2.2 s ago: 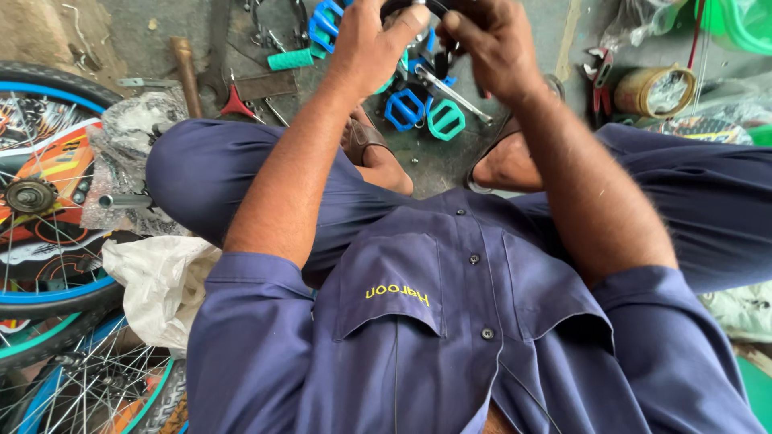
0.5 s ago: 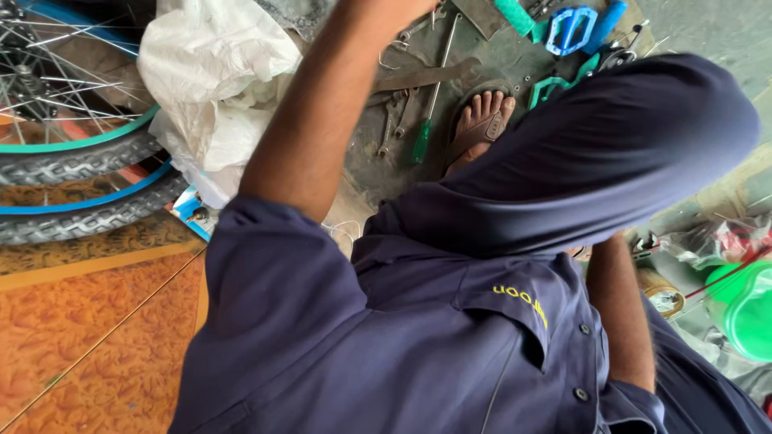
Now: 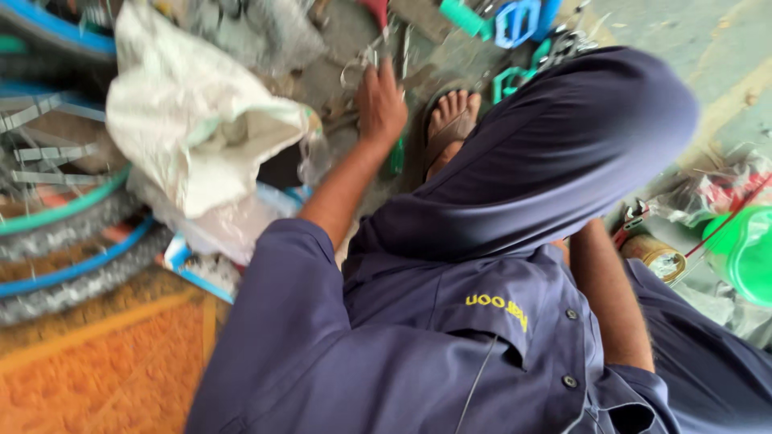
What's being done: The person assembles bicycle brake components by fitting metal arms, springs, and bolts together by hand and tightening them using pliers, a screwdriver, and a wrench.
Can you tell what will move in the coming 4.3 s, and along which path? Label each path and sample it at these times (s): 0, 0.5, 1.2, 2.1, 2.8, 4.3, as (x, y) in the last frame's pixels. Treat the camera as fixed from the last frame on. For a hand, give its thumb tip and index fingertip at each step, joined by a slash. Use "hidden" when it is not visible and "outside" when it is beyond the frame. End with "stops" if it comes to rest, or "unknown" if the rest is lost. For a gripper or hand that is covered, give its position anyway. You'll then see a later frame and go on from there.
black brake caliper: hidden hidden outside outside outside (612, 3)
green-handled screwdriver: (402, 102) (397, 34) outside (642, 137) (633, 133) (625, 149)
left hand: (402, 86)/(385, 52) (405, 67)/(384, 36) outside (672, 7)/outside outside (610, 29)/outside
right hand: (537, 169)/(552, 155) (564, 104)/(580, 85) outside (612, 230)/(664, 197) (607, 232)/(650, 202) (625, 214)/(637, 193)

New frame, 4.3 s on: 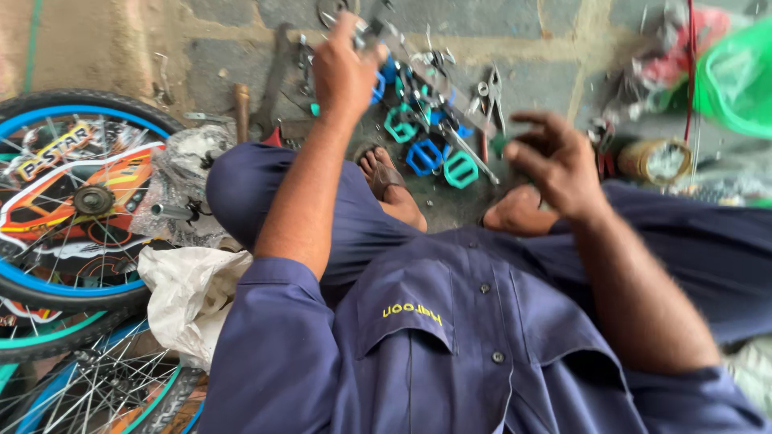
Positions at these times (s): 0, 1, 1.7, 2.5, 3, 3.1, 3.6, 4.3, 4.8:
black brake caliper: (372, 34) (460, 108) (452, 75) (456, 84) (472, 140) (477, 175) (480, 151) (505, 124) (499, 113)
green-handled screwdriver: (464, 108) (520, 84) stops
silver socket wrench: (469, 152) (469, 152) (477, 157) (502, 137) (544, 173) (570, 167) (554, 160) (548, 130) (546, 116)
left hand: (388, 47)/(364, 30) (432, 98)/(434, 98) (459, 99)/(459, 67) (468, 124)/(468, 50) (454, 155)/(474, 120) (458, 176)/(478, 154) (482, 181)/(508, 100) (492, 97)/(519, 109) (492, 97)/(517, 104)
right hand: (511, 151)/(512, 126) (484, 97)/(481, 105) (471, 150)/(472, 138) (469, 113)/(473, 130) (477, 148)/(481, 148) (483, 174)/(488, 167) (493, 163)/(486, 146) (515, 118)/(525, 103) (509, 113)/(529, 83)

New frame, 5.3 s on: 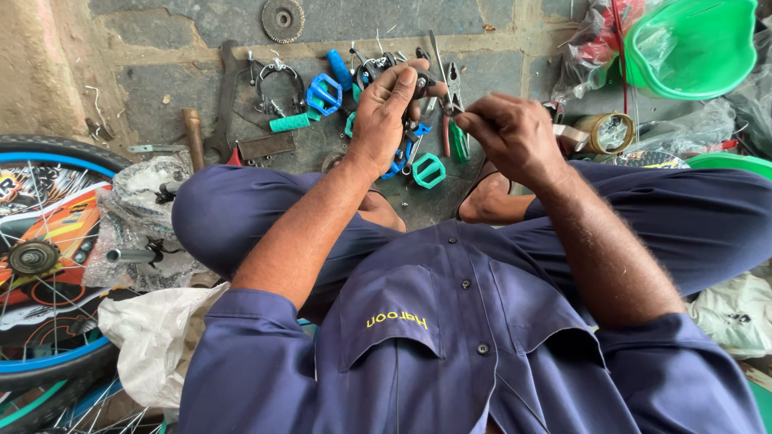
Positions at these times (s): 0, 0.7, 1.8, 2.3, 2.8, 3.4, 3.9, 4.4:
black brake caliper: (417, 94) (400, 70) (392, 72) (405, 68) (400, 67) (400, 66) (432, 110) (428, 91)
silver socket wrench: (519, 124) (466, 122) (516, 65) (506, 106) (524, 87) (470, 128) (478, 131) (459, 122)
left hand: (410, 73)/(429, 66) (415, 76)/(421, 66) (427, 91)/(425, 84) (422, 81)/(423, 64) (429, 88)/(426, 72) (418, 82)/(423, 77) (396, 64)/(418, 65) (417, 86)/(421, 67)
right hand: (461, 121)/(471, 123) (438, 101)/(439, 124) (431, 116)/(450, 113) (435, 106)/(451, 113) (430, 115)/(455, 116) (424, 108)/(430, 119) (449, 118)/(450, 102) (428, 121)/(436, 124)

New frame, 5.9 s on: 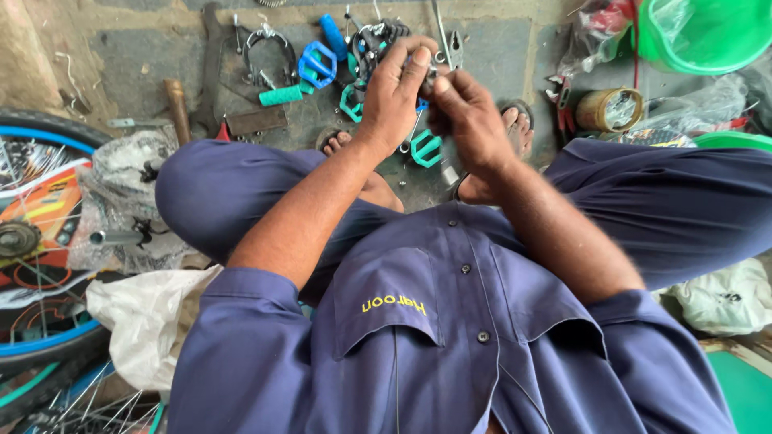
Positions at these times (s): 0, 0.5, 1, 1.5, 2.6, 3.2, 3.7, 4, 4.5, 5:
black brake caliper: (416, 66) (435, 71) (435, 60) (417, 44) (444, 67) (369, 44) (382, 41) (390, 39) (356, 51) (272, 121)
silver socket wrench: (443, 127) (440, 128) (452, 123) (531, 52) (455, 119) (530, 36) (542, 40) (475, 106) (510, 48) (462, 87)
left hand: (426, 49)/(437, 46) (435, 53)/(442, 47) (433, 59)/(441, 52) (430, 56)/(438, 52) (441, 49)/(445, 39) (441, 58)/(440, 43) (435, 59)/(440, 43) (429, 60)/(435, 51) (423, 63)/(420, 50) (325, 92)/(319, 88)
right hand: (439, 83)/(443, 88) (436, 91)/(439, 95) (438, 86)/(439, 88) (437, 94)/(455, 85) (454, 77)/(458, 89) (440, 94)/(470, 87) (445, 86)/(470, 82) (432, 87)/(446, 93) (420, 100)/(441, 91) (393, 95)/(414, 93)

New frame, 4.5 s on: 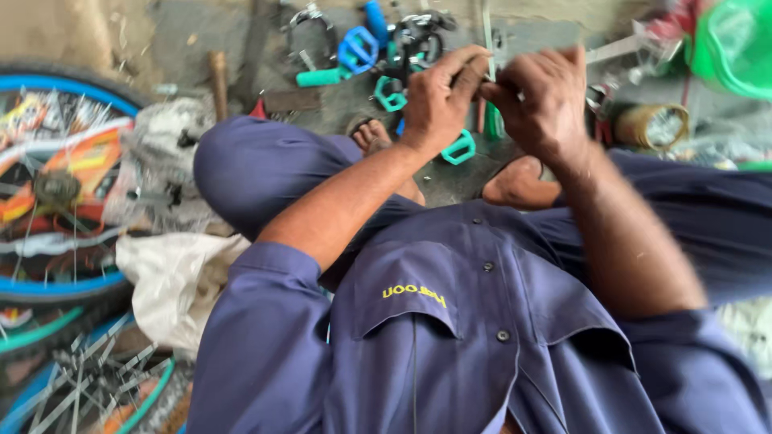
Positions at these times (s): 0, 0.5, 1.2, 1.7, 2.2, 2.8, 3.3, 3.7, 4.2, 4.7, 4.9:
black brake caliper: (440, 36) (322, 99) (313, 104) stops
black brake caliper: (310, 33) (310, 33) (306, 12) (510, 45) (528, 75) (509, 96) (487, 91) (482, 92) stops
silver socket wrench: (577, 58) (516, 92) (485, 109) (533, 103) (551, 133) (547, 134) (576, 124) (565, 132) (556, 136) (550, 139) (542, 138)
left hand: (484, 62)/(482, 48) (373, 79)/(366, 74) (304, 5)/(288, 6) (486, 65)/(488, 32) (512, 136)/(498, 21) (503, 160)/(501, 34) (497, 137)/(464, 43) (482, 136)/(457, 45) (477, 138)/(454, 49) (463, 137)/(450, 48) (467, 138)/(450, 48)
right hand: (474, 99)/(497, 92) (445, 90)/(465, 91) (442, 112)/(462, 108) (529, 41)/(508, 54) (534, 86)/(515, 106) (529, 93)/(516, 118) (514, 113)/(522, 107) (516, 107)/(529, 120) (509, 113)/(519, 123) (505, 115)/(516, 120) (500, 113)/(514, 130)

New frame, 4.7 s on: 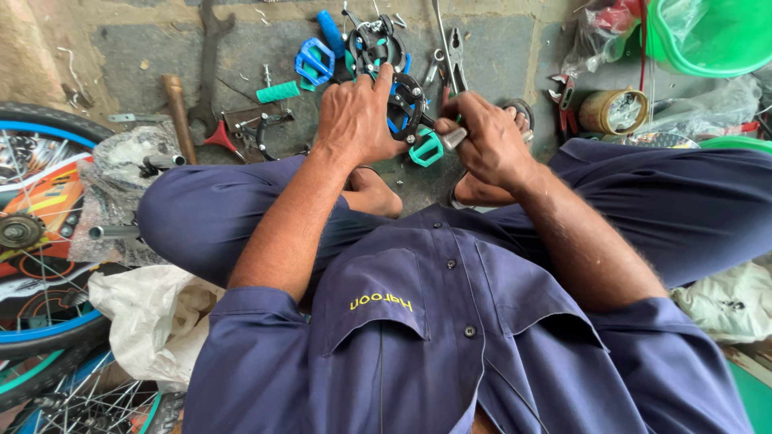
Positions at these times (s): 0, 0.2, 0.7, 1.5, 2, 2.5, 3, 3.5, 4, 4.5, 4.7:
black brake caliper: (405, 106) (407, 106) (409, 109) (410, 110) (409, 107) (408, 108) (410, 109) (411, 112) (408, 113) (386, 80) (382, 82)
silver socket wrench: (486, 137) (487, 136) (490, 141) (488, 141) (484, 142) (470, 129) (480, 134) (467, 133) (461, 151) (422, 90) (417, 114)
left hand: (410, 144)/(381, 61) (413, 145)/(382, 61) (406, 146)/(383, 64) (401, 143)/(403, 58) (407, 140)/(402, 56) (406, 144)/(401, 58) (406, 146)/(401, 61) (410, 149)/(404, 65) (411, 146)/(396, 65) (413, 116)/(366, 31) (411, 113)/(364, 26)
right hand: (439, 121)/(454, 123) (437, 118)/(455, 131) (437, 119)/(453, 127) (438, 118)/(455, 127) (436, 119)/(450, 126) (439, 106)/(453, 134) (437, 118)/(452, 124) (433, 109)/(447, 130) (440, 128)/(445, 124) (411, 92)/(426, 87) (457, 85)/(467, 82)

